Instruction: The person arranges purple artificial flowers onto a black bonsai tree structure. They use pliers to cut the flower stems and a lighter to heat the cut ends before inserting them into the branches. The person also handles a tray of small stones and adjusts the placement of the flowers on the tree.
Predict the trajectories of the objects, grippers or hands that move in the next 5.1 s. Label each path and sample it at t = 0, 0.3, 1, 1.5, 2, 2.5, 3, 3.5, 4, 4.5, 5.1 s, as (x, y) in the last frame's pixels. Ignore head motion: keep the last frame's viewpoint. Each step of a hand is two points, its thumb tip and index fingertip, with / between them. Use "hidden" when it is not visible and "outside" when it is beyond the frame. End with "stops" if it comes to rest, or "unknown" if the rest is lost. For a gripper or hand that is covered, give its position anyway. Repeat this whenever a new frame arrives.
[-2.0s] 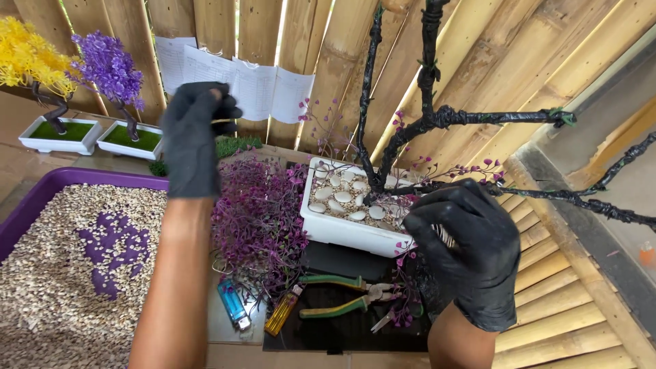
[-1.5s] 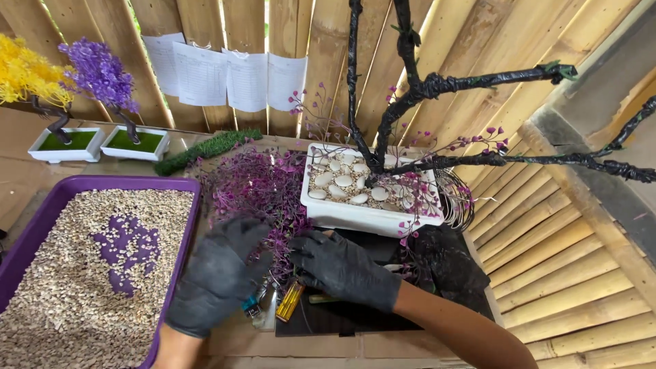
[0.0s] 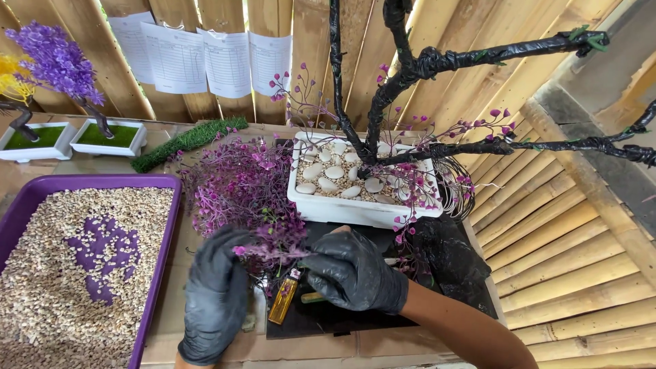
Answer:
left hand: (238, 255)/(249, 238) (254, 211)/(272, 188) (358, 157)/(360, 147) (357, 154)/(359, 146) (310, 199)/(319, 185) (181, 290)/(172, 270) (203, 280)/(208, 260) (258, 288)/(263, 270) (257, 288)/(253, 262) stops
right hand: (313, 276)/(309, 258) (283, 306)/(286, 289) (282, 296)/(289, 288) (283, 285)/(295, 285) (292, 264)/(301, 252) (304, 239)/(318, 236) (280, 300)/(268, 286) (268, 308)/(271, 283) (270, 303)/(278, 286) (277, 295)/(291, 280) (271, 261)/(273, 258)

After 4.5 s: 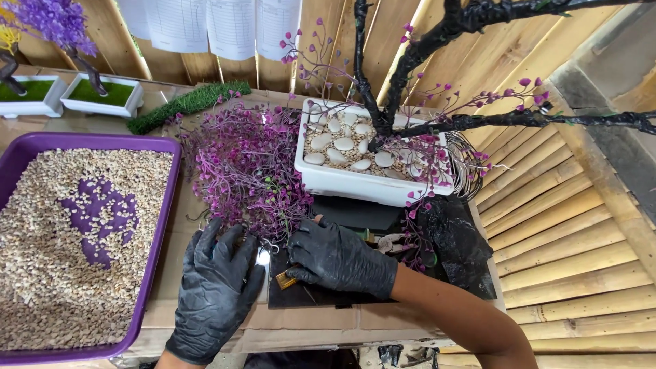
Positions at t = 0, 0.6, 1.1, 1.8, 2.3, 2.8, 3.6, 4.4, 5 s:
left hand: (262, 264)/(256, 234) (260, 262)/(258, 234) (256, 267)/(252, 236) (256, 268)/(248, 231) (194, 274)/(182, 239) (207, 223)/(199, 208) (196, 224)/(187, 209) (227, 257)/(215, 264) (240, 238)/(222, 223)
right hand: (285, 269)/(299, 255) (278, 234)/(280, 232) (315, 223)/(308, 222) (310, 227)/(296, 204) (352, 220)/(343, 213) (352, 223)/(350, 201) (328, 234)/(330, 203) (266, 221)/(264, 212) (283, 230)/(281, 211)

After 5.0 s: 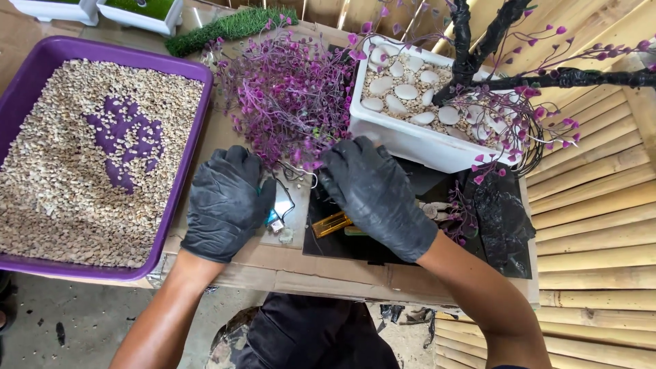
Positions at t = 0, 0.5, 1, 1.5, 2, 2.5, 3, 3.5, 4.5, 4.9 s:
dark bent wire piece: hidden hidden hidden hidden (447, 192) (317, 216) hidden hidden (218, 198) (218, 198)
left hand: (276, 182)/(257, 163) (264, 164)/(247, 165) (261, 120)/(254, 133) (265, 114)/(262, 124) (263, 129)/(256, 142) (297, 211)/(330, 191) (227, 199)/(239, 189) (251, 213)/(223, 194) (376, 263)/(375, 217) (401, 249)/(392, 196)
right hand: (323, 180)/(325, 158) (354, 175)/(351, 165) (396, 165)/(399, 155) (402, 178)/(406, 155) (441, 193)/(437, 178) (338, 219)/(321, 196) (386, 197)/(385, 186) (425, 185)/(414, 175) (392, 190)/(389, 184) (394, 202)/(393, 198)

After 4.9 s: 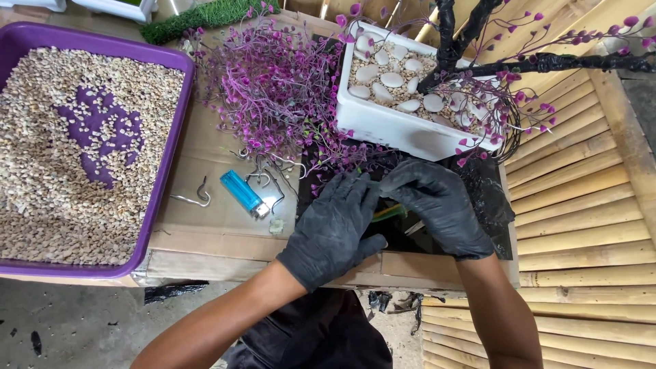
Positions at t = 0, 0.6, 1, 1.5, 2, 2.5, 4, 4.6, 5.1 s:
left hand: (391, 236)/(381, 184) (230, 235)/(205, 211) (255, 223)/(217, 184) (243, 241)/(221, 201) (238, 242)/(214, 200) (230, 238)/(214, 216) (287, 213)/(271, 181) (237, 167)/(227, 155) (258, 167)/(243, 154)
right hand: (383, 189)/(383, 185) (257, 209)/(234, 195) (308, 188)/(273, 192) (303, 189)/(294, 184) (341, 179)/(330, 172) (311, 185)/(306, 178) (305, 128)/(301, 134) (295, 178)/(302, 151) (304, 163)/(309, 158)

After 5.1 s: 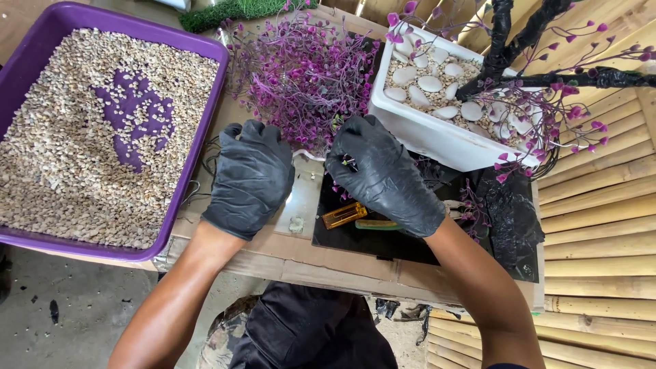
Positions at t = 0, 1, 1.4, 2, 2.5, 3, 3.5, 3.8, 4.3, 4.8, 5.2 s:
blue lighter: (259, 187) (259, 187) (258, 181) (211, 184) (268, 179) (228, 161) (225, 166) stops
pile of purple artificial flowers: (302, 82) (302, 82) (302, 82) (302, 82) (302, 82) (302, 82) (302, 82) (302, 82) (296, 65) (285, 64) (307, 82)
white bent wire piece: (310, 156) hidden hidden hidden (226, 149) hidden hidden hidden hidden hidden hidden
left hand: (283, 163)/(268, 148) (260, 209)/(248, 192) (276, 209)/(263, 177) (228, 226)/(233, 203) (276, 204)/(258, 193) (257, 206)/(235, 182) (291, 217)/(259, 179) (304, 208)/(274, 164) (306, 206)/(287, 175) (300, 203)/(284, 174) (305, 208)/(296, 182)
right hand: (331, 163)/(336, 158) (285, 174)/(283, 174) (305, 164)/(283, 157) (256, 160)/(245, 150) (303, 148)/(299, 141) (361, 177)/(356, 148) (358, 217)/(349, 201) (355, 207)/(347, 192) (297, 115)/(292, 90) (319, 95)/(296, 85) (371, 168)/(376, 157)

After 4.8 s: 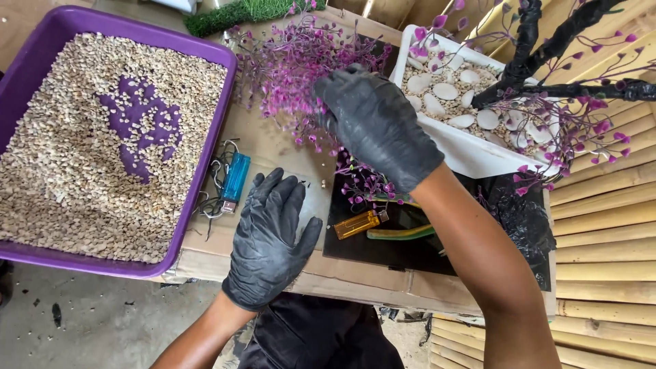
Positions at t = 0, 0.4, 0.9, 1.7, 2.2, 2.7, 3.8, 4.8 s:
pile of purple artificial flowers: (302, 74) (323, 90) stops
purple flower sprig: hidden hidden hidden (467, 196) (457, 191) (463, 187) (416, 197) (422, 198)
left hand: (318, 218)/(301, 187) (324, 223)/(316, 197) (383, 226)/(380, 188) (398, 244)/(408, 201) (407, 231)/(399, 194) (422, 222)/(420, 219) (359, 200)/(374, 188) (236, 178)/(238, 179)
right hand: (338, 106)/(315, 97) (394, 183)/(398, 171) (451, 189)/(434, 182) (491, 199)/(487, 181) (490, 190)/(490, 175) (498, 190)/(499, 173) (467, 195)/(466, 189) (456, 204)/(450, 196)

